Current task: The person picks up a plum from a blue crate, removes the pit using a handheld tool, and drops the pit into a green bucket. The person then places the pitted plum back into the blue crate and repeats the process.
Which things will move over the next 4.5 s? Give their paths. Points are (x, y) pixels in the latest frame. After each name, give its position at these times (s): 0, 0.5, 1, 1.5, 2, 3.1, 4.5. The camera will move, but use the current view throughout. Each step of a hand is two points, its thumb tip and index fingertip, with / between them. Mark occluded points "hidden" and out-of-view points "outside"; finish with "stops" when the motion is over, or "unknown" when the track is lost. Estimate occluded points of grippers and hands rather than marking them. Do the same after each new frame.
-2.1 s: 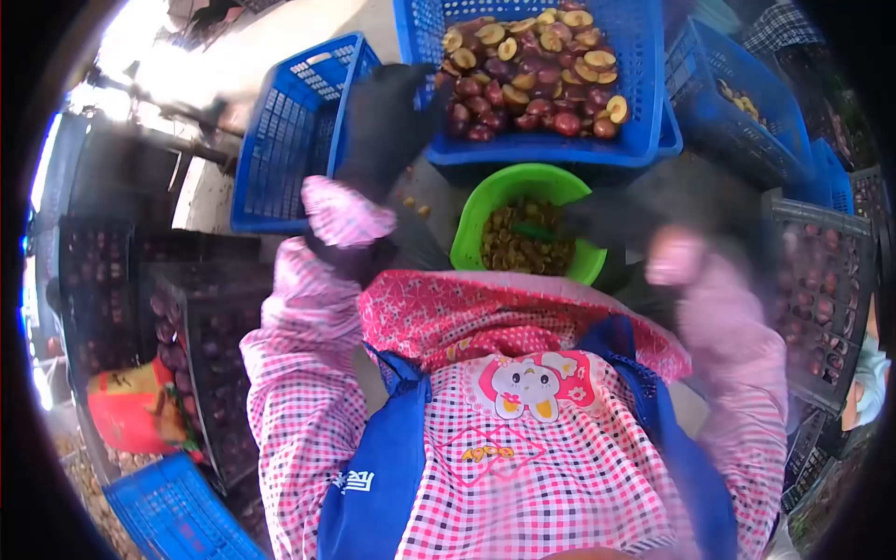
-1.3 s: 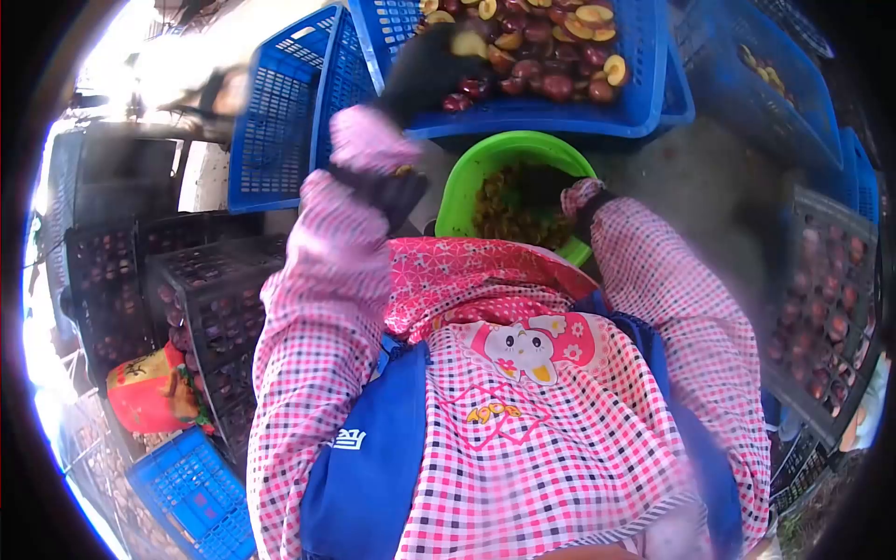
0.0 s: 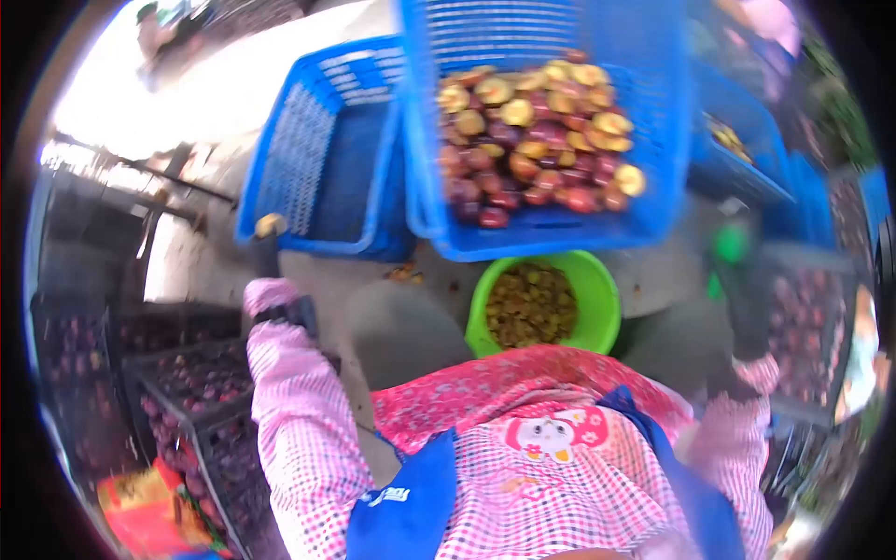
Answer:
green-handled pitting tool: (728, 246) (768, 237) (635, 247) (593, 284) (596, 292) (633, 245) (618, 307)
empty blue plastic crate: (343, 151) (362, 181) stops
plum half: (270, 224) (457, 198) (571, 262) (575, 269) (595, 272) (575, 230) (568, 265)
plum half: hidden hidden hidden hidden hidden (596, 193) (573, 216)
left hand: (270, 222)/(263, 224) (453, 214)/(469, 185) (562, 246)/(564, 245) (558, 237)/(578, 256) (583, 235)/(597, 258) (597, 222)/(592, 192) (549, 187)/(556, 189)
right hand: (717, 256)/(715, 236) (790, 226)/(761, 209) (643, 264)/(628, 259) (595, 299)/(598, 291) (602, 300)/(594, 321) (636, 261)/(630, 251) (625, 302)/(610, 331)

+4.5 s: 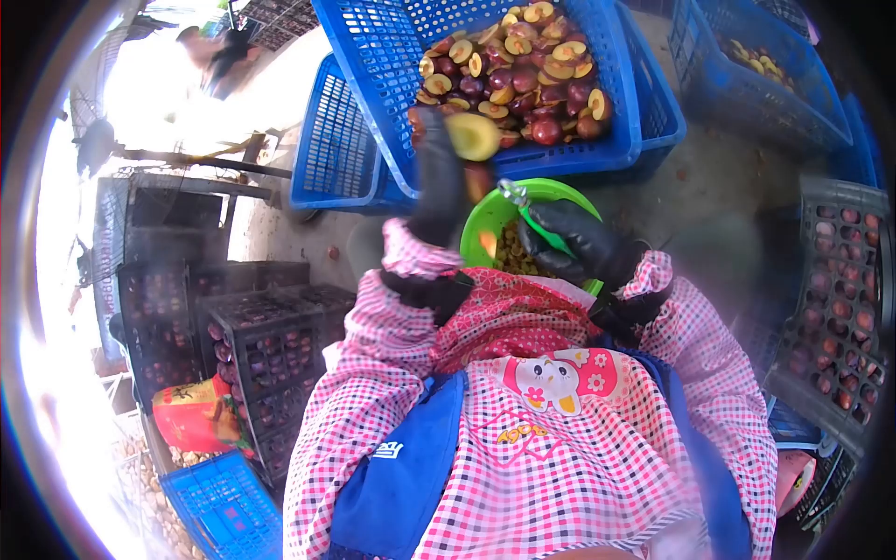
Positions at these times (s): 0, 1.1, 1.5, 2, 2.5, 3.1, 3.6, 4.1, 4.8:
green-handled pitting tool: (532, 220) (550, 174) (546, 179) (548, 186) (537, 229) (620, 129) (604, 140) (545, 186) (538, 203)
plum half: hidden (526, 151) (524, 161) (536, 164) (530, 113) (547, 161) (542, 222) (518, 213) (519, 217)
plum half: hidden hidden hidden hidden hidden (584, 154) (570, 187) (522, 171) (523, 174)
left hand: (419, 116)/(460, 117) (540, 152)/(541, 140) (492, 128)/(530, 137) (506, 122)/(549, 148) (525, 71)/(550, 78) (578, 132)/(577, 124) (556, 176)/(563, 173) (489, 147)/(530, 161) (489, 145)/(532, 165)
right hand: (534, 212)/(526, 246) (545, 185)/(560, 191) (538, 191)/(549, 191) (545, 186)/(544, 202) (544, 230)/(542, 242) (605, 133)/(606, 130) (582, 144)/(577, 144) (542, 196)/(555, 196) (537, 193)/(543, 223)

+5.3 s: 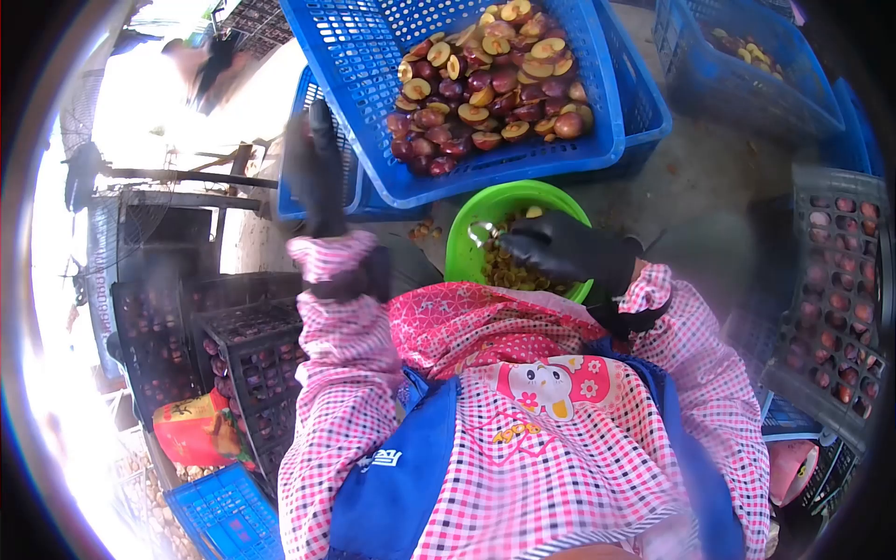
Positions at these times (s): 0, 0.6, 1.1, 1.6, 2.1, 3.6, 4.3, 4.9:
green-handled pitting tool: (498, 235) (526, 169) (529, 171) (524, 183) (508, 229) (569, 139) (532, 170) (525, 185)
plum half: hidden hidden (506, 153) (511, 163) (503, 90) (527, 195) (488, 197) (496, 213)
plum half: hidden hidden hidden hidden hidden (541, 155) (497, 155) (507, 170)
left hand: (337, 103)/(329, 113) (479, 83)/(482, 79) (471, 124)/(519, 140) (478, 117)/(526, 150) (501, 40)/(524, 68) (520, 133)/(554, 136) (466, 132)/(515, 150) (474, 138)/(517, 153)
right hand: (506, 240)/(512, 252) (528, 183)/(523, 201) (522, 183)/(537, 191) (527, 182)/(526, 199) (521, 224)/(517, 243) (556, 149)/(558, 146) (527, 187)/(536, 190) (519, 198)/(524, 197)

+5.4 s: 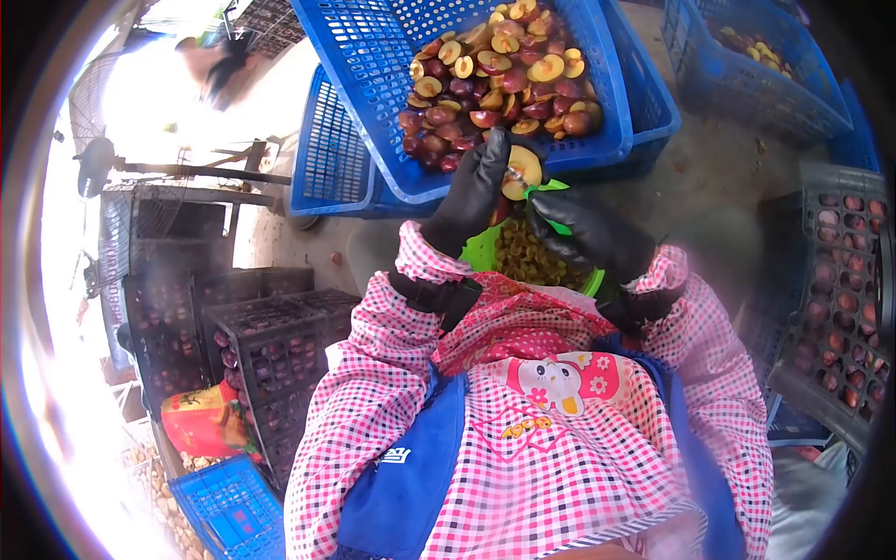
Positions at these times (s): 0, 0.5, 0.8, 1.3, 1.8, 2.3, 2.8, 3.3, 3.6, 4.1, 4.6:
green-handled pitting tool: (536, 200) (516, 230) (538, 187) (570, 147) (540, 180) (538, 185) (518, 224) (564, 148) (549, 154) (539, 177) (536, 209)
plum half: hidden hidden hidden (533, 112) (519, 163) (523, 165) (478, 99) (498, 98) (500, 181) (506, 205) (499, 206)
plum half: hidden hidden hidden hidden hidden hidden hidden (509, 70) (515, 129) (521, 158) (516, 155)
left hand: (500, 133)/(536, 164) (321, 125)/(314, 119) (506, 73)/(500, 44) (539, 122)/(541, 105) (483, 135)/(526, 145) (492, 128)/(533, 155) (446, 66)/(498, 75) (516, 70)/(512, 68) (496, 116)/(528, 127) (494, 133)/(527, 148) (463, 124)/(498, 138)
right hand: (536, 198)/(543, 233) (513, 246)/(520, 236) (531, 207)/(525, 193) (561, 158)/(565, 167) (535, 192)/(548, 188) (531, 196)/(536, 205) (522, 230)/(518, 248) (555, 164)/(548, 171) (546, 166)/(551, 171) (537, 183)/(536, 185) (537, 209)/(537, 245)

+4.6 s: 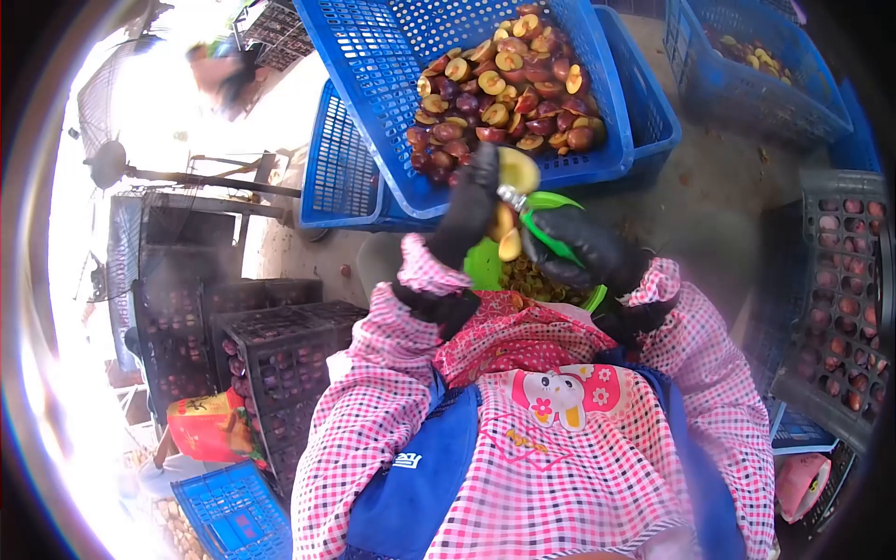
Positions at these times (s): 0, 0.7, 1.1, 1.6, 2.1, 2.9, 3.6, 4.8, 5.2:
green-handled pitting tool: (535, 224) (559, 159) (543, 178) (529, 203) (528, 221) (533, 213) (552, 174) (541, 225) (508, 247)
plum half: hidden (498, 120) (510, 164) (507, 188) (513, 189) (506, 206) (500, 220) (508, 235) (490, 218)
plum half: hidden hidden hidden hidden hidden hidden (504, 179) (519, 191) (491, 180)
left hand: (466, 142)/(500, 156) (507, 141)/(492, 112) (492, 154)/(517, 141) (471, 151)/(516, 180) (469, 144)/(526, 176) (533, 131)/(505, 117) (510, 186)/(516, 170) (487, 163)/(526, 178) (451, 151)/(491, 172)
right hand: (536, 224)/(536, 258) (549, 179)/(547, 190) (542, 190)/(546, 198) (523, 217)/(537, 216) (525, 210)/(529, 249) (531, 225)/(522, 220) (549, 187)/(538, 190) (537, 211)/(541, 251) (512, 249)/(510, 258)

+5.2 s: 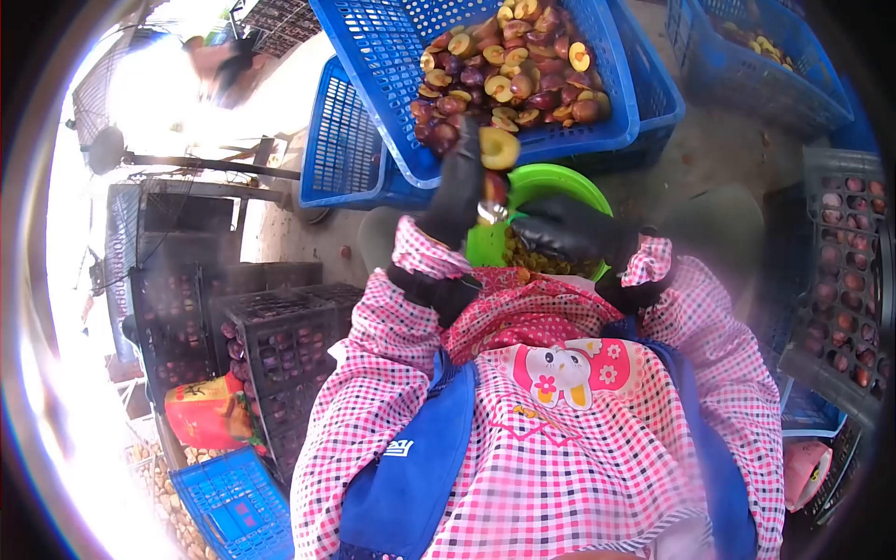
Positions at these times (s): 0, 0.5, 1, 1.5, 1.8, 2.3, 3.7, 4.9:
green-handled pitting tool: (514, 216) (560, 189) (575, 141) (559, 165) (563, 186) (536, 206) (570, 153) (566, 174)
plum half: hidden (515, 86) (538, 116) (544, 144) (550, 146) (465, 107) (533, 173) (529, 191)
left hand: (454, 117)/(495, 140) (514, 93)/(514, 69) (524, 122)/(536, 109) (511, 106)/(553, 137) (514, 99)/(562, 134) (488, 83)/(487, 78) (526, 98)/(550, 119) (520, 96)/(557, 134)
right hand: (519, 218)/(516, 228) (552, 205)/(541, 185) (571, 148)/(571, 157) (549, 174)/(558, 182) (562, 172)/(560, 210) (533, 219)/(532, 218) (563, 159)/(568, 169) (562, 164)/(558, 204)

